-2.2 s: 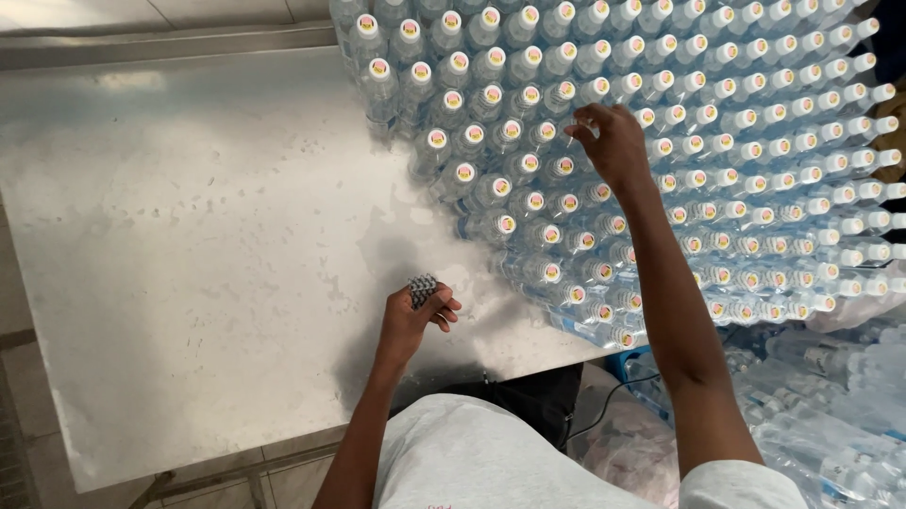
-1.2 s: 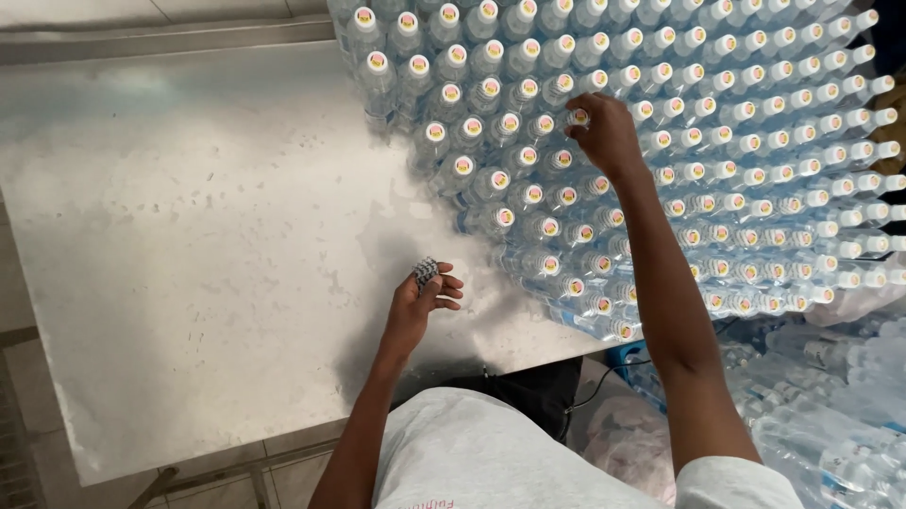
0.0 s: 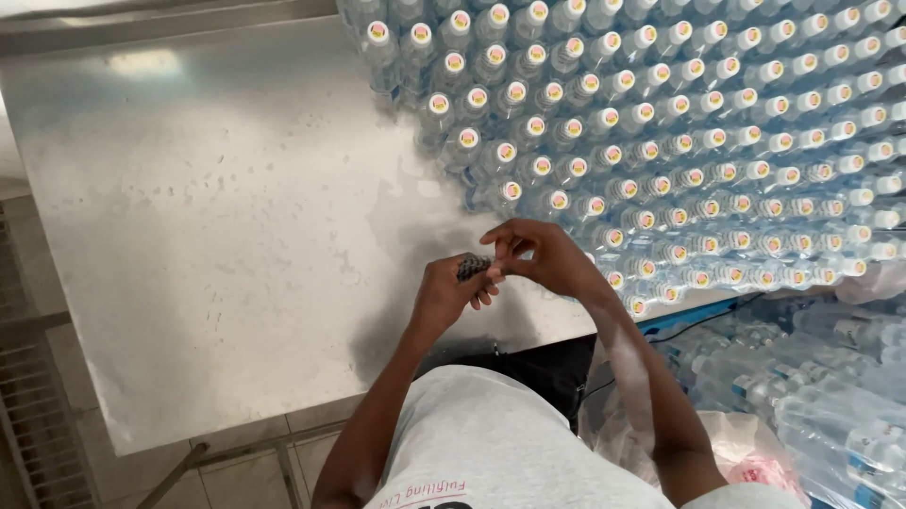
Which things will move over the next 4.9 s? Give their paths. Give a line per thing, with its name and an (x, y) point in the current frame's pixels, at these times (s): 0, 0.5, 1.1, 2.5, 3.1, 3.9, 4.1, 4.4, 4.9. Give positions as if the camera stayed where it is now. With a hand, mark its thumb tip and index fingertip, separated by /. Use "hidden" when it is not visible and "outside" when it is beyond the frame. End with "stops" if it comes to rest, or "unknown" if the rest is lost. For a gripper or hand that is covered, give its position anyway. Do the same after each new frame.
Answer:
bunch of printed clear plastic cap seals: (473, 269) (468, 269) (430, 266) (455, 256) (490, 290) (503, 321) (497, 323) (537, 322) (613, 339)
clear plastic cap seal: (497, 263) (547, 221) (619, 97) (607, 115) hidden hidden hidden hidden hidden
clear plastic cap seal: hidden hidden hidden hidden (512, 288) (652, 304) (697, 225) (693, 99) (665, 112)
left hand: (493, 270)/(496, 273) (491, 269)/(496, 276) (453, 263)/(459, 272) (463, 264)/(479, 251) (508, 297)/(514, 291) (520, 325)/(529, 324) (504, 324)/(517, 313) (549, 325)/(553, 311) (627, 333)/(618, 317)
right hand: (494, 273)/(486, 242) (545, 223)/(544, 200) (619, 89)/(619, 81) (591, 139)/(605, 115) (512, 295)/(511, 272) (660, 301)/(665, 281) (699, 224)/(704, 206) (694, 99)/(695, 91) (663, 109)/(669, 104)

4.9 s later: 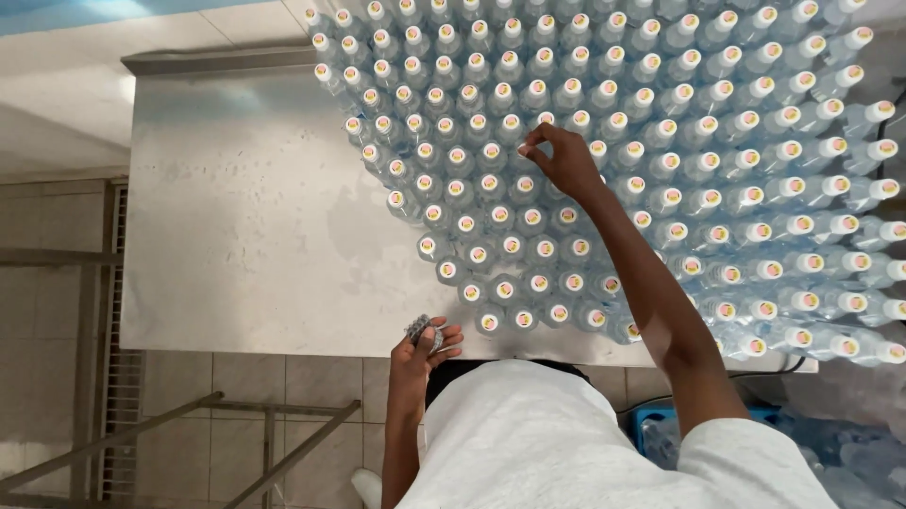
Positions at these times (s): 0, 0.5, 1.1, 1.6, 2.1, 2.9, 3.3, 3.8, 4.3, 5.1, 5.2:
bunch of printed clear plastic cap seals: (423, 332) (440, 283) (473, 264) (455, 273) (426, 317) (431, 309) (460, 280) (481, 301) (430, 319) (417, 324) (416, 323)
clear plastic cap seal: hidden hidden (491, 257) (524, 198) (508, 108) (514, 120) hidden hidden hidden hidden hidden
clear plastic cap seal: hidden hidden hidden hidden hidden hidden (480, 273) (505, 295) (557, 101) (549, 102) (546, 106)
left hand: (430, 327)/(444, 319) (453, 284)/(463, 283) (492, 265)/(486, 276) (474, 271)/(476, 287) (427, 314)/(446, 308) (447, 303)/(455, 303) (477, 286)/(476, 295) (501, 305)/(500, 308) (443, 313)/(455, 318) (427, 314)/(439, 323) (427, 315)/(438, 322)
right hand: (524, 148)/(529, 144) (523, 162)/(520, 143) (489, 271)/(483, 242) (520, 201)/(519, 170) (504, 100)/(496, 94) (522, 131)/(507, 108) (480, 285)/(475, 258) (512, 314)/(498, 281) (553, 98)/(546, 85) (546, 98)/(543, 91) (545, 101)/(540, 96)

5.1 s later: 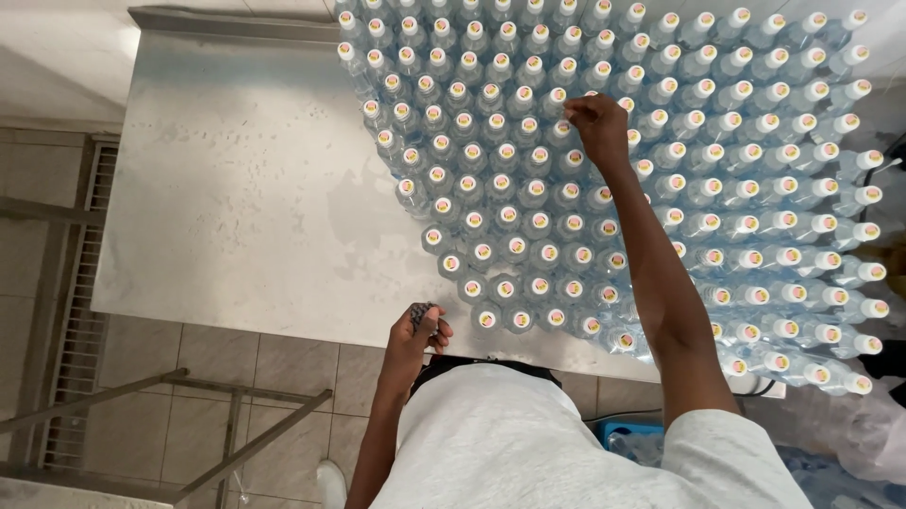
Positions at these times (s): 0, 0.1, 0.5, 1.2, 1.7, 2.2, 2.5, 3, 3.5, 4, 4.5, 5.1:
bunch of printed clear plastic cap seals: (422, 317) (421, 316) (419, 315) (446, 298) (474, 297) (453, 299) (443, 306) stops
clear plastic cap seal: hidden hidden hidden hidden (494, 290) (584, 143) (574, 145) (576, 156) (579, 141) (587, 145) (580, 154) (575, 155)
left hand: (434, 308)/(443, 318) (433, 308)/(442, 317) (432, 307)/(441, 315) (456, 301)/(465, 301) (491, 301)/(491, 305) (462, 295)/(476, 294) (443, 301)/(462, 298) (454, 296)/(472, 298) stops
right hand: (567, 110)/(564, 103) (565, 113)/(562, 107) (564, 136)/(561, 112) (542, 142)/(544, 121) (495, 297)/(491, 272) (587, 138)/(583, 126) (569, 141)/(572, 138) (575, 147)/(576, 145) (577, 134)/(578, 139) (583, 133)/(580, 150) (583, 145)/(579, 159) (573, 158)/(573, 156)

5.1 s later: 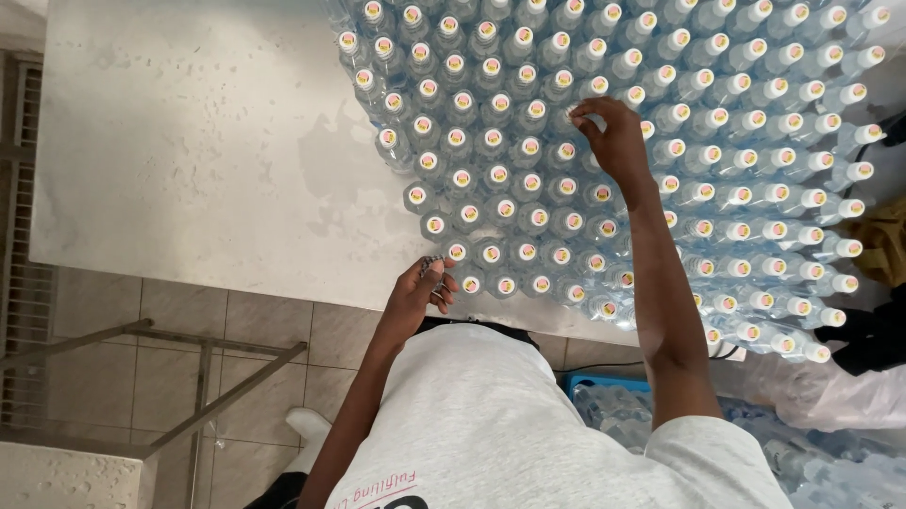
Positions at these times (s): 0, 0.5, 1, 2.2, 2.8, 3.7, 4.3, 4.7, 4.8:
bunch of printed clear plastic cap seals: (432, 273) (439, 265) (455, 262) (436, 274) (437, 270) (451, 274) (459, 269) (472, 273) (476, 275)
clear plastic cap seal: hidden hidden hidden (605, 138) (604, 156) (601, 159) (602, 160) hidden hidden
left hand: (438, 264)/(454, 263) (444, 268)/(459, 259) (467, 266)/(475, 263) (439, 273)/(458, 267) (441, 270)/(461, 266) (457, 271)/(472, 262) (479, 266)/(482, 276) (493, 277)/(488, 282) (496, 282)/(488, 284)
right hand: (573, 117)/(573, 115) (570, 129)/(572, 91) (528, 184)/(531, 161) (607, 131)/(605, 125) (601, 162)/(605, 151) (602, 171)/(596, 137) (579, 174)/(588, 134) (488, 286)/(479, 256) (491, 282)/(484, 253)

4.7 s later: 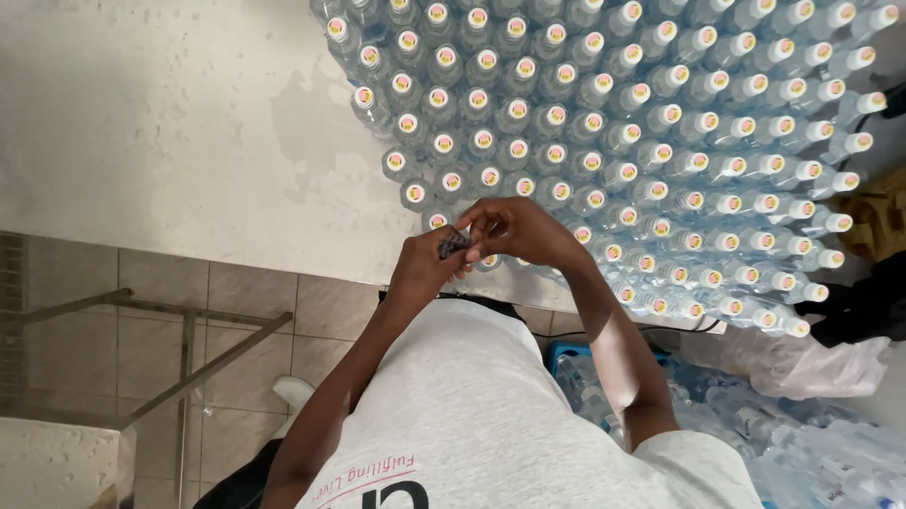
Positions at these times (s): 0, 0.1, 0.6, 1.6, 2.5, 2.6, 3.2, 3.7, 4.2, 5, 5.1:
bunch of printed clear plastic cap seals: (453, 245) (457, 247) (439, 235) (426, 239) (430, 242) (430, 244) (432, 247) (452, 239) (411, 235) (393, 241) (393, 241)
clear plastic cap seal: (469, 236) (473, 239) (606, 87) (604, 67) (603, 82) (602, 81) (599, 82) hidden hidden hidden hidden
clear plastic cap seal: hidden hidden hidden hidden hidden hidden hidden (471, 234) (588, 108) (598, 16) (595, 22)
left hand: (474, 249)/(470, 254) (478, 255)/(470, 257) (438, 228)/(458, 233) (425, 230)/(444, 237) (430, 236)/(449, 233) (429, 238)/(449, 238) (442, 239)/(450, 243) (468, 235)/(471, 248) (425, 228)/(439, 239) (402, 233)/(417, 245) (404, 232)/(419, 244)
right hand: (469, 259)/(460, 227) (472, 255)/(465, 224) (608, 76)/(612, 58) (614, 56)/(614, 55) (602, 93)/(595, 72) (603, 95)/(596, 69) (594, 102)/(596, 67) (474, 251)/(468, 217) (586, 102)/(596, 68) (606, 8)/(606, 6) (597, 12)/(601, 14)

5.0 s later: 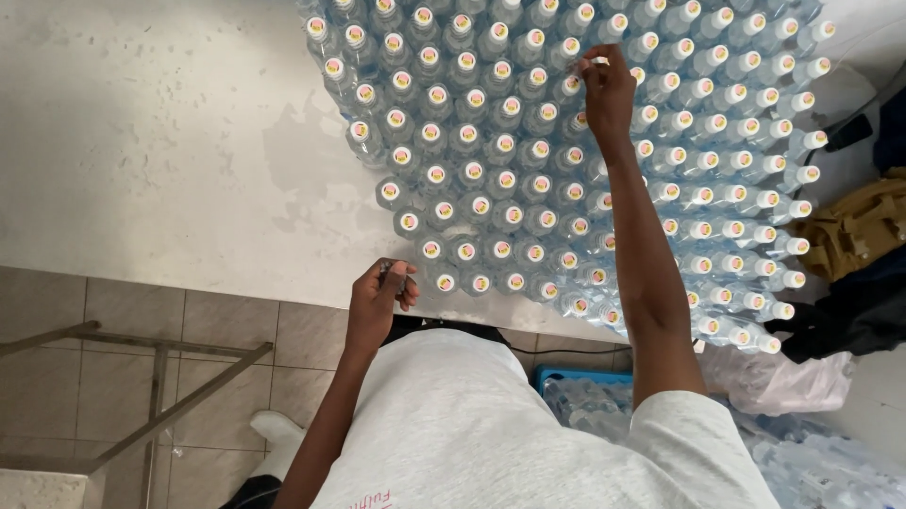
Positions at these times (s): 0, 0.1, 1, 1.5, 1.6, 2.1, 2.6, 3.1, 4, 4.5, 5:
bunch of printed clear plastic cap seals: (391, 273) (391, 272) (392, 265) (410, 261) (414, 257) (456, 246) (475, 228) (440, 206) (409, 197) stops
clear plastic cap seal: (578, 68) (576, 73) (569, 88) (570, 90) (570, 89) hidden hidden hidden hidden hidden hidden
clear plastic cap seal: hidden hidden hidden hidden hidden hidden (527, 205) (595, 19) (494, 9) (499, 27) (502, 34)
left hand: (400, 265)/(414, 276) (402, 264)/(416, 275) (403, 255)/(417, 261) (414, 260)/(429, 256) (418, 264)/(432, 250) (458, 255)/(471, 244) (486, 236)/(491, 235) (452, 212)/(459, 211) (419, 198)/(427, 200) stops
right hand: (585, 61)/(584, 60) (578, 65)/(581, 66) (570, 104)/(561, 83) (568, 99)/(560, 80) (567, 101)/(559, 77) (473, 234)/(467, 202) (528, 206)/(529, 184) (596, 16)/(591, 10) (494, 3)/(496, 1) (503, 33)/(503, 28) (503, 51)/(499, 10)

